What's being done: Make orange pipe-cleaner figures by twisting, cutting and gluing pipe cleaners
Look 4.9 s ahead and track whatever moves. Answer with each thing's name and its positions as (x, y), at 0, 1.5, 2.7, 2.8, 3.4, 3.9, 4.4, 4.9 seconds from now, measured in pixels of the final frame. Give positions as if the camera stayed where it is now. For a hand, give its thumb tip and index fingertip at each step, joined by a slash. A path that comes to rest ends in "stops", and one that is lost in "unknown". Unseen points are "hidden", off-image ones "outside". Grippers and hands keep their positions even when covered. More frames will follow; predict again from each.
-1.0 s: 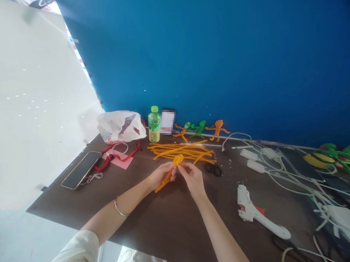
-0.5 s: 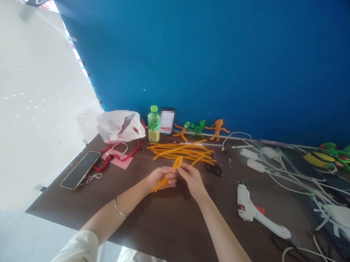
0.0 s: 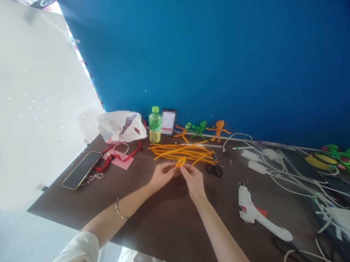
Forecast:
left hand: (178, 168)/(177, 167) (173, 167)/(176, 169) (174, 170)/(172, 175) (175, 170)/(173, 175) (176, 167)/(175, 166) (175, 165)/(177, 169) (174, 168)/(175, 172) (177, 170)/(177, 167)

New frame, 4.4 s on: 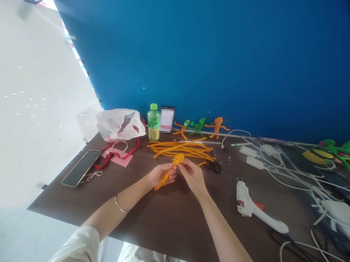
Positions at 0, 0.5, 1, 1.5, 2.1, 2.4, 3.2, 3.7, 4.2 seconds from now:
left hand: (173, 165)/(174, 168) (176, 167)/(176, 163) (173, 164)/(177, 168) (173, 160)/(175, 164) (173, 164)/(173, 166) (173, 167)/(173, 170) (173, 170)/(168, 172) (177, 168)/(179, 167) (174, 166)/(178, 162)

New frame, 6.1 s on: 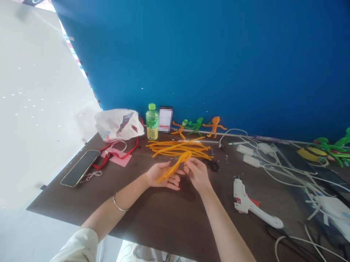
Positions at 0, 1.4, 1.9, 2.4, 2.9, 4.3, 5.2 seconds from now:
orange pipe-cleaner figure with looped head: (181, 160) (183, 157) (185, 155) (177, 164) (178, 164) (179, 155) (174, 156)
left hand: (170, 161)/(182, 172) (169, 161)/(172, 162) (145, 147)/(144, 140) (170, 160)/(176, 156) (170, 164)/(169, 167) (177, 157)/(176, 163) (173, 160)/(173, 162)

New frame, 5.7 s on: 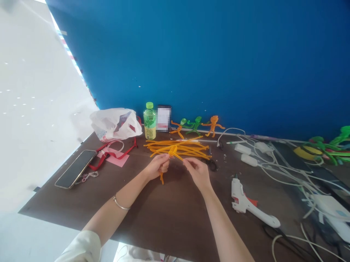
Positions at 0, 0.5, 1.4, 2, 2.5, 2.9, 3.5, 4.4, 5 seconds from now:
orange pipe-cleaner figure with looped head: (172, 153) (171, 154) (173, 160) (174, 165) (178, 162) (175, 158) (174, 159) (177, 164) (175, 159)
left hand: (170, 155)/(173, 159) (168, 156)/(169, 162) (173, 165)/(165, 167) (174, 171)/(166, 173) (178, 166)/(179, 162) (173, 162)/(174, 169) (172, 160)/(173, 166) (175, 165)/(178, 172) (175, 161)/(175, 165)

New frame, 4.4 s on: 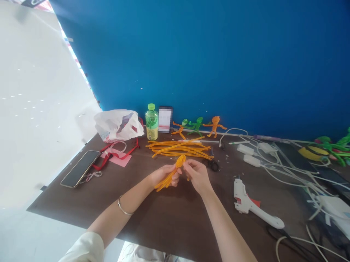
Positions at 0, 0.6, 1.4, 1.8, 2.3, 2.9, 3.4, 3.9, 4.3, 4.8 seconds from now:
left hand: (176, 165)/(180, 172) (177, 161)/(177, 165) (179, 166)/(181, 162) (180, 168)/(184, 166) (179, 171)/(182, 164) (178, 171)/(184, 166) (180, 170)/(184, 167) (175, 160)/(175, 159) (175, 159)/(174, 165) (175, 161)/(177, 168)
right hand: (183, 163)/(184, 166) (180, 162)/(181, 163) (186, 160)/(183, 165) (188, 159)/(189, 171) (188, 159)/(188, 171) (186, 161)/(188, 173) (185, 160)/(186, 171) (181, 164)/(181, 163) (182, 162)/(182, 162) (182, 163)/(180, 160)

